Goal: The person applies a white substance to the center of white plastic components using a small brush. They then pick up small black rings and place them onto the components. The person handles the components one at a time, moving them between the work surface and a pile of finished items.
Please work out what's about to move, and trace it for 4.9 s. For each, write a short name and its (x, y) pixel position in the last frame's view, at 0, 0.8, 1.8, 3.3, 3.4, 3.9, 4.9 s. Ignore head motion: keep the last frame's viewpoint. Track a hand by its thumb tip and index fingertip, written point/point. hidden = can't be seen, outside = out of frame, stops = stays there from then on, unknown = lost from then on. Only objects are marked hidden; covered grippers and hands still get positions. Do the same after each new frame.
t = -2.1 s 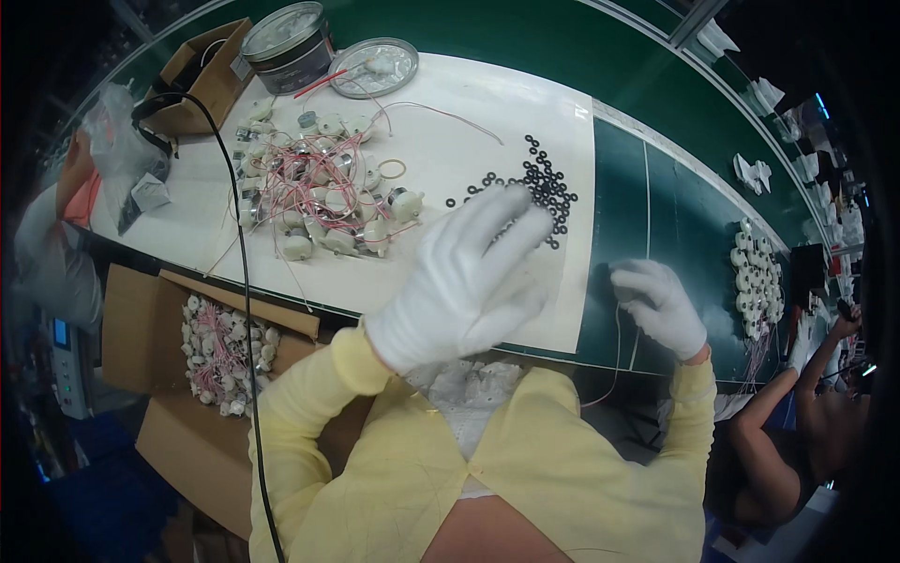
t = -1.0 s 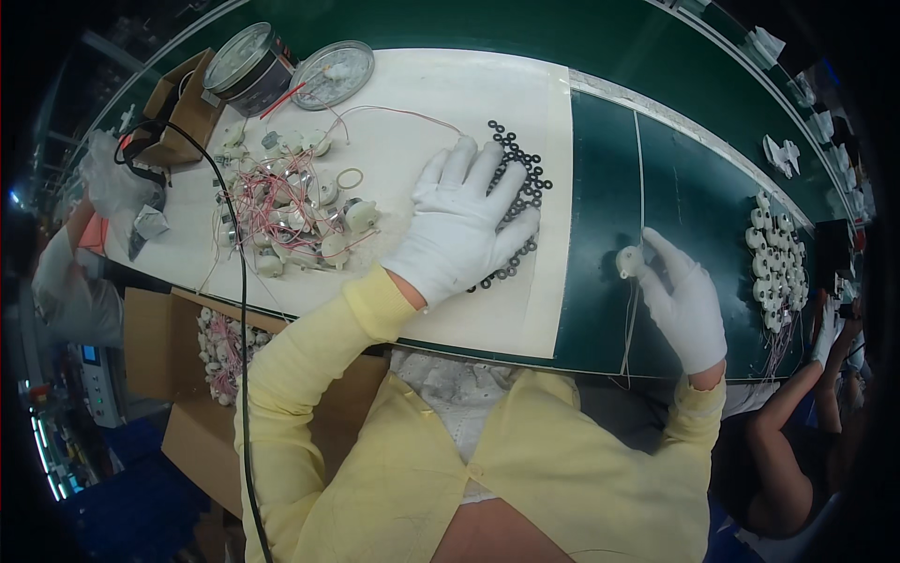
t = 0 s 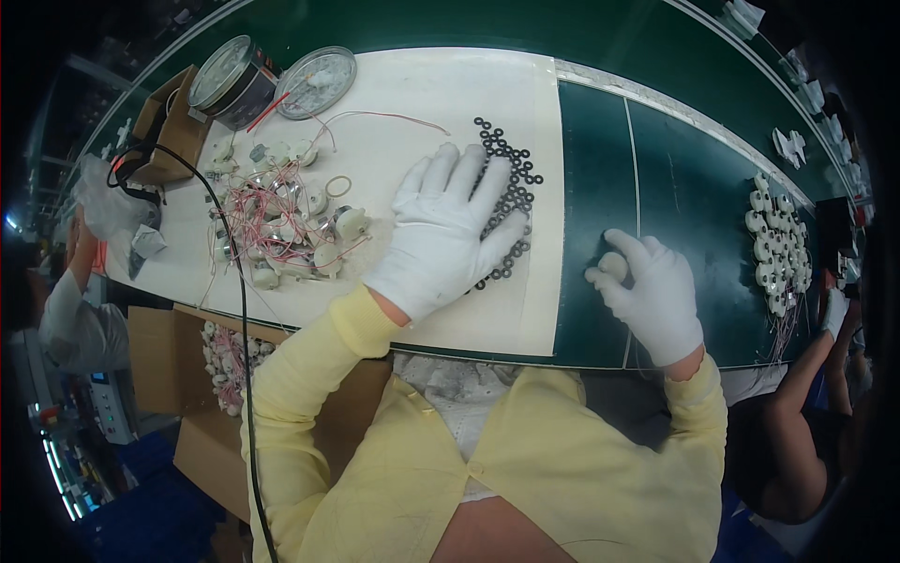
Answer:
white plastic component with wires: (612, 267) (605, 272) (541, 287) (572, 273) (590, 262) (542, 214) (542, 214)
white plastic component with wires: hidden hidden (369, 262) (376, 268) (378, 269) (450, 281) (594, 307)
pile of small black rings: (506, 197) (486, 211) stops
left hand: (509, 222)/(501, 163) (435, 247)/(413, 183) (406, 267)/(399, 233) (397, 270)/(396, 232) (396, 272)/(394, 234) (426, 325)/(406, 292) (342, 245)/(334, 212)
right hand: (599, 272)/(617, 234) (597, 276)/(604, 234) (575, 284)/(570, 266) (598, 255)/(593, 237) (626, 249)/(619, 223) (551, 296)/(552, 260) (599, 317)/(597, 284)

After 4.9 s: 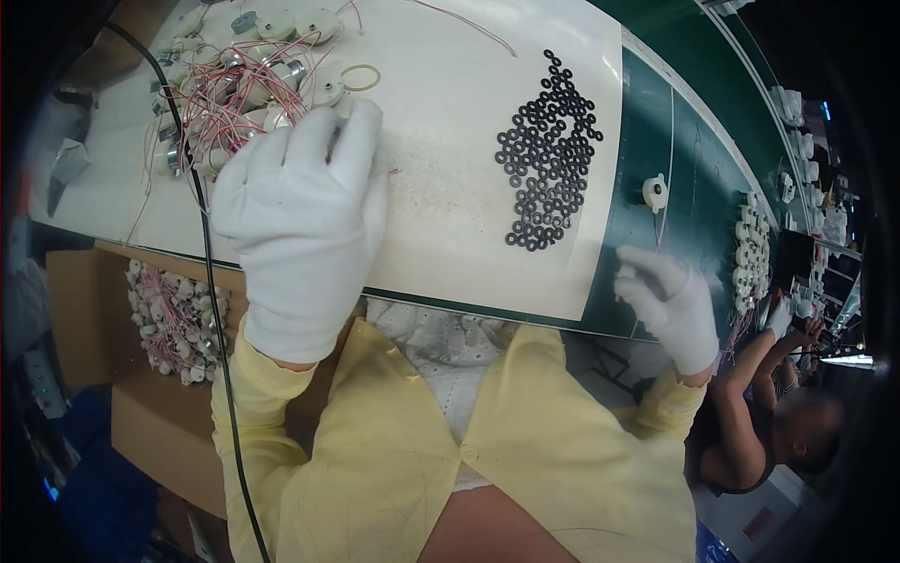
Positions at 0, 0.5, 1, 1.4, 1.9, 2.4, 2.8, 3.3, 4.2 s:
white plastic component with wires: (640, 281) (598, 244) (578, 233) (575, 257) (616, 247) (629, 248) (670, 194) (672, 185) (672, 185)
white plastic component with wires: hidden hidden hidden hidden (434, 156) (433, 148) (458, 158) (517, 203) (588, 266)
left hand: (352, 156)/(357, 108) (364, 148)/(375, 109) (397, 125)/(402, 85) (422, 148)/(428, 108) (426, 155)/(435, 108) (411, 169)/(422, 115) (430, 171)/(448, 105) (564, 277)/(556, 278) (390, 211)/(420, 156)
right hand: (623, 287)/(623, 254) (600, 253)/(600, 225) (577, 236)/(583, 215) (572, 262)/(587, 242) (624, 234)/(625, 220) (615, 243)/(632, 229) (656, 213)/(664, 200) (625, 314)/(482, 228) (586, 275)/(596, 242)

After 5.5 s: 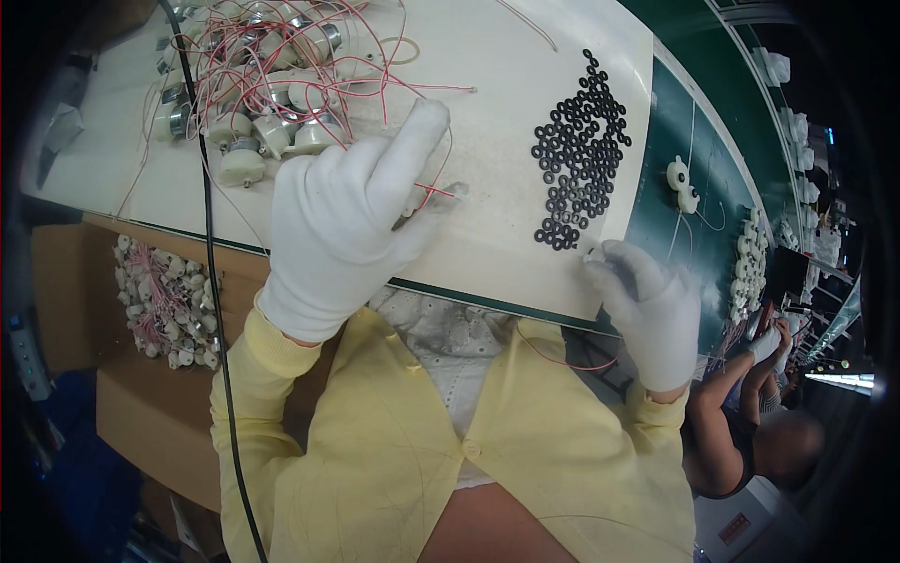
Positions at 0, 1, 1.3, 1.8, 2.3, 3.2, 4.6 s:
white plastic component with wires: (596, 262) (644, 265) (695, 216) stops
white plastic component with wires: (418, 201) (405, 209) (425, 231) (481, 324) (465, 354) (493, 305) (609, 260)
left hand: (431, 195)/(428, 109) (408, 210)/(417, 115) (417, 241)/(427, 144) (516, 362)/(484, 180) (481, 273)/(516, 216) (491, 245)/(505, 170) (402, 222)/(449, 171)
right hand: (588, 272)/(609, 252) (626, 255)/(645, 250) (703, 228)/(717, 209) (459, 340)/(475, 295) (450, 426)/(476, 343) (449, 344)/(498, 256) (624, 253)/(610, 230)

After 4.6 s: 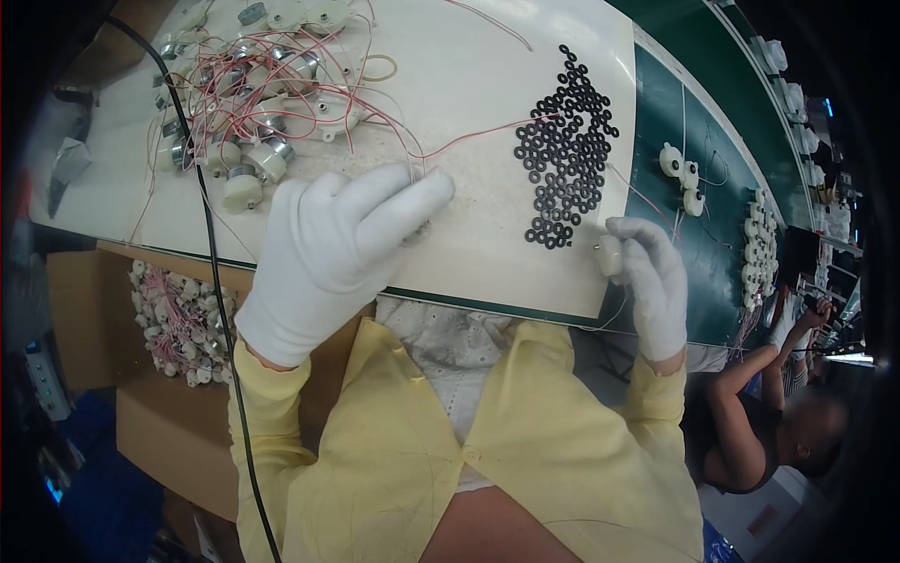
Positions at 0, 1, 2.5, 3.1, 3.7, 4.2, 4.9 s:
white plastic component with wires: (609, 255) (590, 247) (637, 251) (643, 265) (722, 208) (702, 190) (702, 190)
white plastic component with wires: (415, 218) (381, 228) (364, 229) (348, 225) (344, 228) (302, 229) (702, 328)
left hand: (396, 233)/(433, 180) (391, 209)/(374, 210) (388, 206)/(370, 210) (373, 205)/(364, 201) (365, 205)/(358, 201) (343, 204)/(341, 195) (439, 280)/(441, 175)
right hand: (623, 247)/(607, 224) (586, 255)/(599, 232) (646, 250)/(645, 235) (635, 269)/(663, 242) (706, 221)/(717, 182) (723, 213)/(731, 173) (699, 370)/(689, 236)

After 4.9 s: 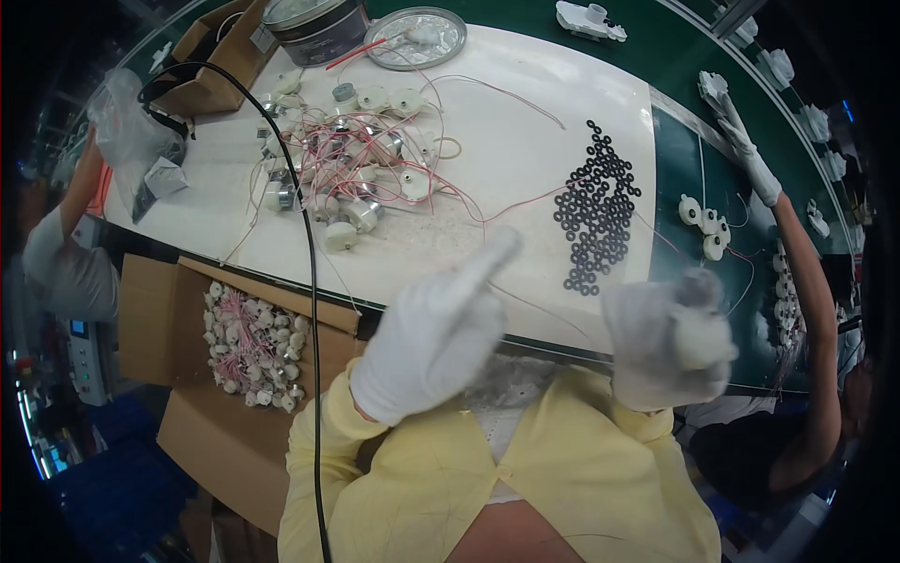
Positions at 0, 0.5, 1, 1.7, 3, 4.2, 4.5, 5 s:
white plastic component with wires: (700, 338) (638, 302) (633, 290) (614, 279) (635, 295) (734, 210) (722, 204) (721, 206)
white plastic component with wires: hidden hidden (451, 223) (455, 268) (454, 265) (441, 261) (438, 261) (509, 302)
left hand: (493, 312)/(497, 234) (415, 177)/(402, 168) (459, 222)/(461, 188) (468, 267)/(460, 242) (466, 258)/(458, 248) (464, 259)/(453, 246) (461, 259)/(453, 246) (506, 403)/(477, 335)
right hand: (704, 377)/(681, 264) (638, 302)/(641, 279) (631, 301)/(635, 273) (617, 297)/(623, 269) (637, 301)/(640, 280) (731, 210)/(722, 198) (722, 201)/(712, 192) (828, 223)/(812, 172)

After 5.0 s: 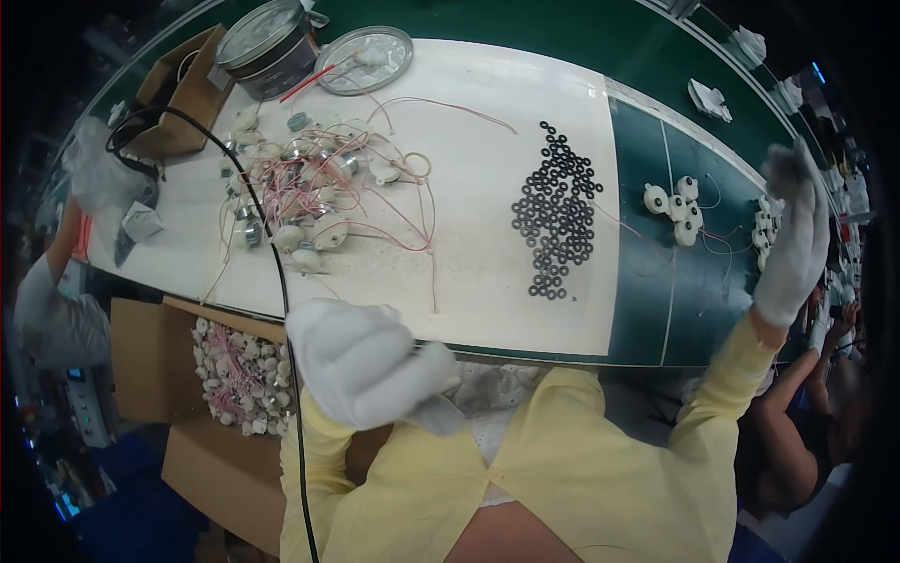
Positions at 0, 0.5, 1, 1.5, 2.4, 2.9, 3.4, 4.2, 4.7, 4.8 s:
white plastic component with wires: (473, 316) (558, 355) (616, 351) (644, 355) (637, 298) (638, 303) (647, 300) (591, 292) (585, 294) (589, 302)
white plastic component with wires: hidden hidden hidden hidden hidden (392, 218) (392, 218) (440, 277) (437, 301) (436, 300)
left hand: (473, 417)/(438, 353) (436, 206)/(430, 184) (397, 150)/(380, 158) (421, 177)/(415, 165) (429, 156)/(431, 134) (410, 128)/(396, 124) (288, 167)/(257, 126) (436, 284)/(435, 258) stops
right hand: (801, 190)/(779, 139) (567, 277)/(496, 353) (641, 328)/(571, 320) (656, 342)/(616, 335) (652, 287)/(625, 270) (651, 290)/(626, 273) (660, 284)/(637, 272) (591, 301)/(586, 277) (580, 305)/(581, 277) (589, 310)/(589, 283)

